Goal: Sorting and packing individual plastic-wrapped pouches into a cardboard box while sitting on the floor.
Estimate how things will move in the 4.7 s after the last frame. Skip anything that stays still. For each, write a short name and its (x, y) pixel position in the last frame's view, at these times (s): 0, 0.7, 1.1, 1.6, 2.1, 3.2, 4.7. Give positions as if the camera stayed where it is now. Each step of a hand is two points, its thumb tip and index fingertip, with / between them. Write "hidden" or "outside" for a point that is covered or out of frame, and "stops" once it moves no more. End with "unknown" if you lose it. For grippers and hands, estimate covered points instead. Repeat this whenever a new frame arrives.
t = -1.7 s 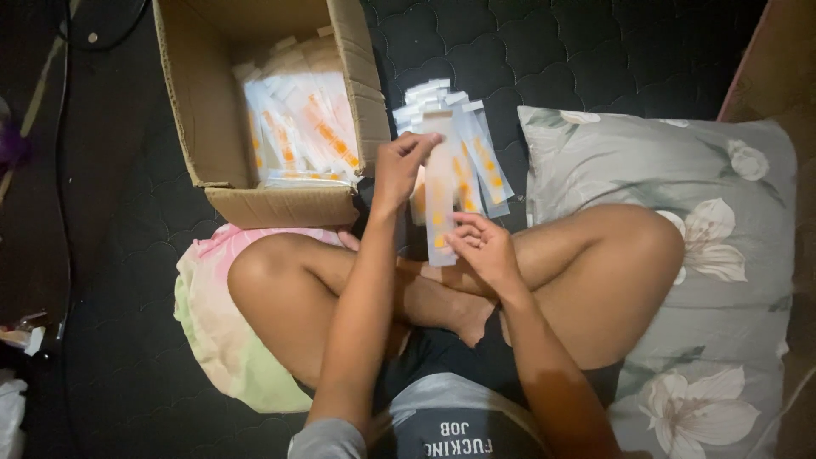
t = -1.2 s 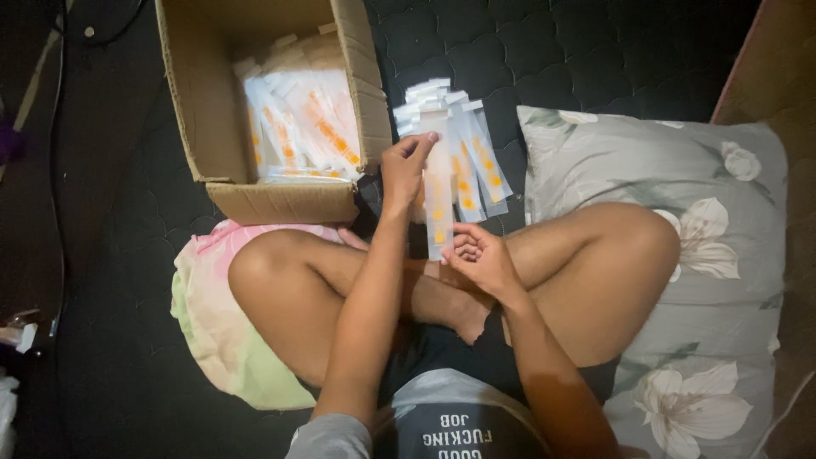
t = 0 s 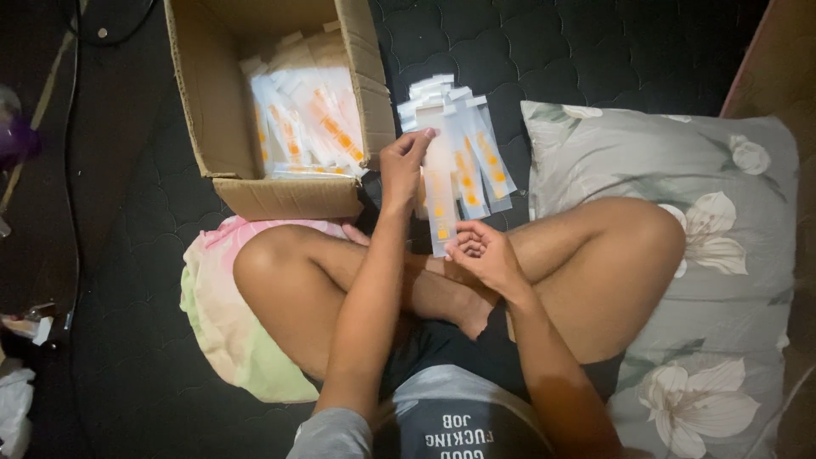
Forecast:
clear plastic pouch with orange print: (439, 182) (482, 194) (486, 200) (451, 188) (451, 188) (451, 180) (456, 190)
left hand: (432, 131)/(434, 130) (428, 187)/(425, 190) (434, 194)/(431, 197) (395, 187)/(393, 187) (394, 185)/(394, 184) (393, 180)/(393, 181) (440, 128)/(440, 131)
right hand: (450, 251)/(452, 226) (481, 206)/(476, 205) (469, 195)/(476, 189) (507, 191)/(511, 194) (519, 194)/(509, 192) (517, 185)/(525, 183) (462, 219)/(458, 213)

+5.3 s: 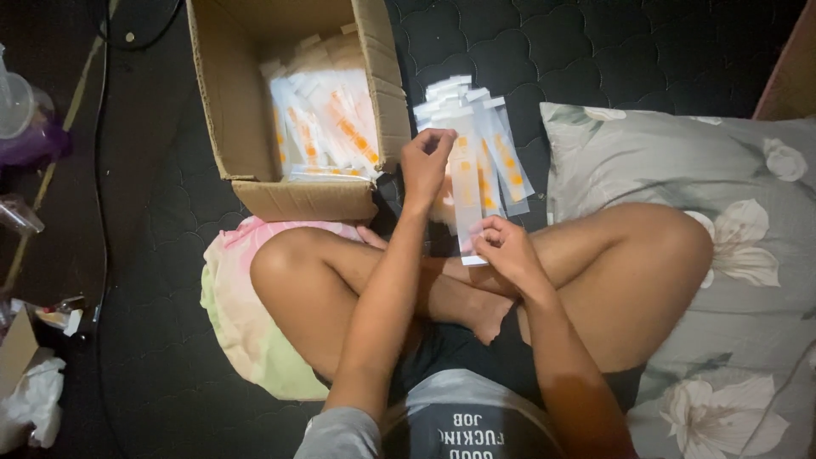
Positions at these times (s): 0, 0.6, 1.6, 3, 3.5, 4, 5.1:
clear plastic pouch with orange print: (467, 191) (467, 193) (488, 202) (463, 164) (462, 164) (461, 162) (373, 146)
left hand: (453, 133)/(455, 134) (454, 134)/(455, 136) (481, 198)/(471, 167) (454, 117)/(452, 115) (452, 121)/(450, 118) (451, 123)/(450, 120) (361, 112)/(373, 88)
right hand: (476, 243)/(470, 232) (475, 248)/(468, 235) (515, 204)/(509, 210) (483, 224)/(473, 227) (480, 223)/(471, 228) (467, 230)/(467, 219) (385, 159)/(376, 152)

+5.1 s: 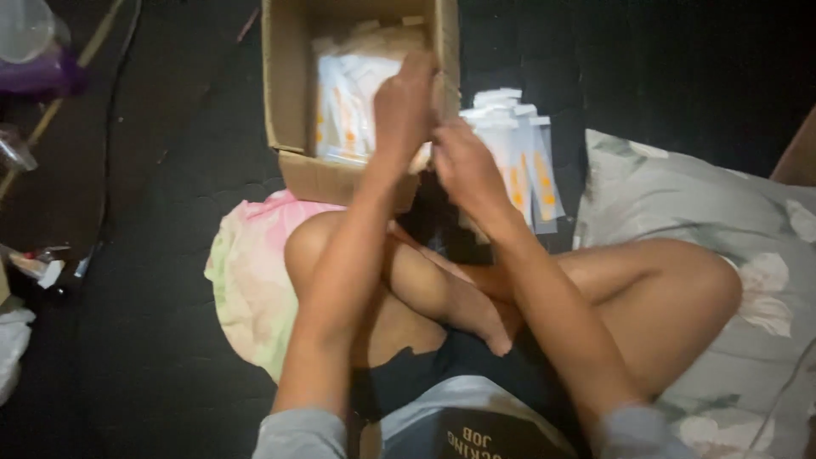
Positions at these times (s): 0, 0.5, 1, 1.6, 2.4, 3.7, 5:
clear plastic pouch with orange print: (426, 134) (373, 100) hidden hidden hidden hidden hidden
clear plastic pouch with orange print: hidden hidden hidden (497, 174) (520, 222) (528, 185) (558, 221)
left hand: (415, 97)/(434, 73) (380, 139)/(376, 134) (359, 96)/(354, 81) (479, 178)/(479, 175) (491, 213)/(494, 209) (453, 175)/(456, 164) (493, 241)/(499, 235)
right hand: (440, 149)/(431, 140) (396, 120)/(394, 111) (380, 111)/(377, 112) (515, 170)/(512, 167) (540, 235)/(539, 212) (598, 196)/(589, 187) (633, 171)/(636, 178)

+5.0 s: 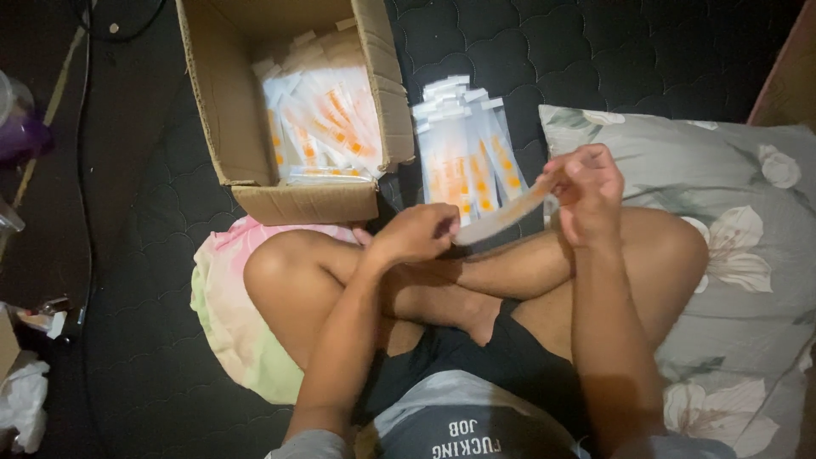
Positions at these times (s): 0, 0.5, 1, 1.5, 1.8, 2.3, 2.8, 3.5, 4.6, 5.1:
clear plastic pouch with orange print: (506, 214) (484, 219) (473, 191) (462, 178) (460, 186) (458, 188) (457, 188) (460, 171) (518, 195) (503, 171)
left hand: (448, 239)/(455, 233) (486, 181)/(487, 178) (462, 125)/(465, 128) (448, 113)/(450, 115) (446, 121)/(445, 123) (442, 123)/(442, 125) (442, 124)/(442, 126) (417, 117)/(419, 111) (437, 176)/(441, 174) (423, 163)/(428, 162)
right hand: (567, 158)/(575, 164) (498, 182)/(503, 171) (479, 200)/(482, 187) (470, 231)/(473, 215) (466, 238)/(467, 216) (469, 240)/(465, 215) (469, 240)/(466, 217) (491, 214)/(488, 201) (491, 181)/(496, 177) (536, 169)/(539, 175)

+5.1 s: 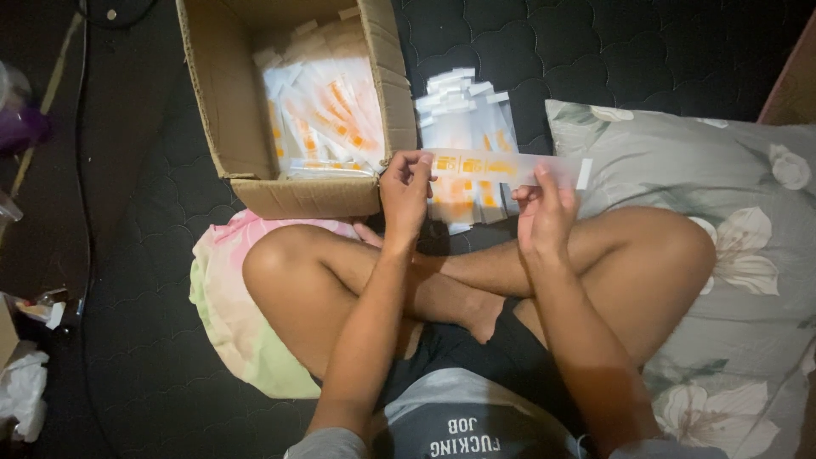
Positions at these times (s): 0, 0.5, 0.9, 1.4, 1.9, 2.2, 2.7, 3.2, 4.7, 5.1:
clear plastic pouch with orange print: (506, 168) (503, 169) (499, 169) (509, 169) (494, 183) (485, 205) (473, 172) (469, 177) (504, 211) (498, 210)
left hand: (425, 159)/(430, 158) (423, 159)/(429, 157) (419, 158)/(422, 155) (429, 175)/(433, 171) (468, 190)/(479, 179) (474, 186)/(472, 181) (461, 132)/(456, 131) (456, 134)/(452, 130) (490, 213)/(503, 198) (477, 186)/(492, 169)
right hand: (540, 166)/(543, 172) (536, 170)/(540, 174) (530, 172)/(532, 174) (542, 167)/(548, 169) (497, 181)/(503, 169) (479, 192)/(484, 178) (472, 232)/(468, 217) (468, 247)/(463, 223) (516, 209)/(515, 206) (517, 185)/(495, 183)

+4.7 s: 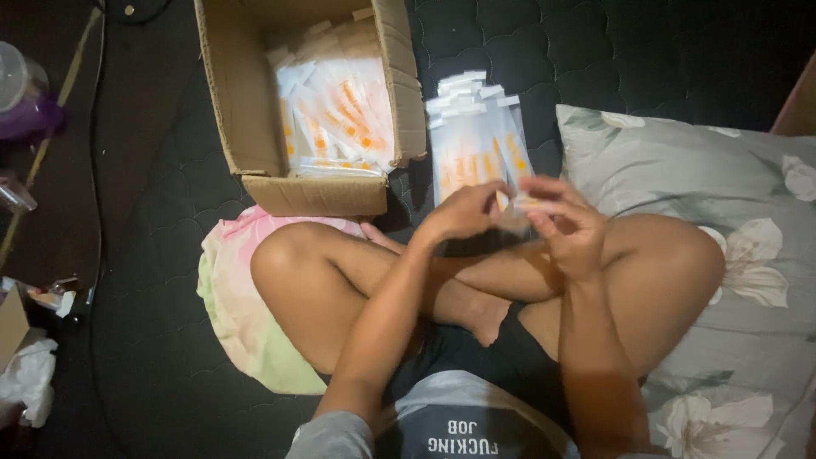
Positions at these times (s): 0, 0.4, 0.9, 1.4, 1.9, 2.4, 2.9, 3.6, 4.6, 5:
clear plastic pouch with orange print: (513, 214) (506, 213) (486, 198) (468, 197) (470, 197) (469, 195) (495, 172) (513, 201) (515, 183) (514, 185)
left hand: (498, 216)/(511, 201) (486, 189)/(501, 173) (481, 158)/(484, 170) (456, 134)/(459, 131) (457, 134)/(459, 132) (455, 133)/(456, 131) (428, 143)/(425, 140) (477, 208)/(474, 207) (435, 188)/(439, 189) (430, 187)/(431, 183)
right hand: (525, 213)/(524, 210) (526, 189)/(505, 186) (489, 210)/(481, 199) (475, 251)/(468, 246) (476, 252)/(465, 245) (476, 247)/(469, 242) (543, 207)/(581, 190) (486, 207)/(491, 207) (563, 185)/(562, 192) (558, 188)/(562, 190)

